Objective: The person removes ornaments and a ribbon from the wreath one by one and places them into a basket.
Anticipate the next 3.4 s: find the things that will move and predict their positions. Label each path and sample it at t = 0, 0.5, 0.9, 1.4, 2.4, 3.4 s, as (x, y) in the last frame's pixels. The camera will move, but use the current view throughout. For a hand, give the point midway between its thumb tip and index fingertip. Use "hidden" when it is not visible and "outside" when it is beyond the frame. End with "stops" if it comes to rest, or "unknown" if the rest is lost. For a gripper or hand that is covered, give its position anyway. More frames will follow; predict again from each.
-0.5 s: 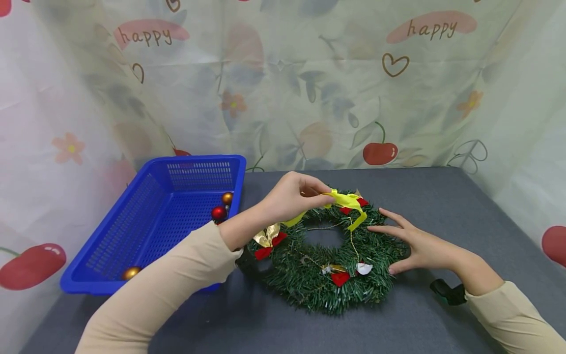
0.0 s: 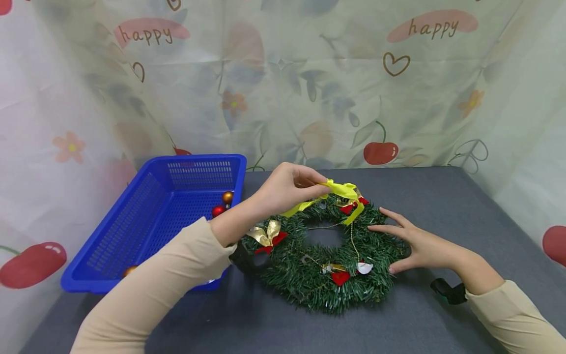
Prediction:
yellow ribbon with bow: (341, 190) (336, 177) (331, 163) (319, 145) (258, 122) (182, 115)
left hand: (327, 189) (322, 176) (317, 162) (307, 145) (253, 123) (186, 119)

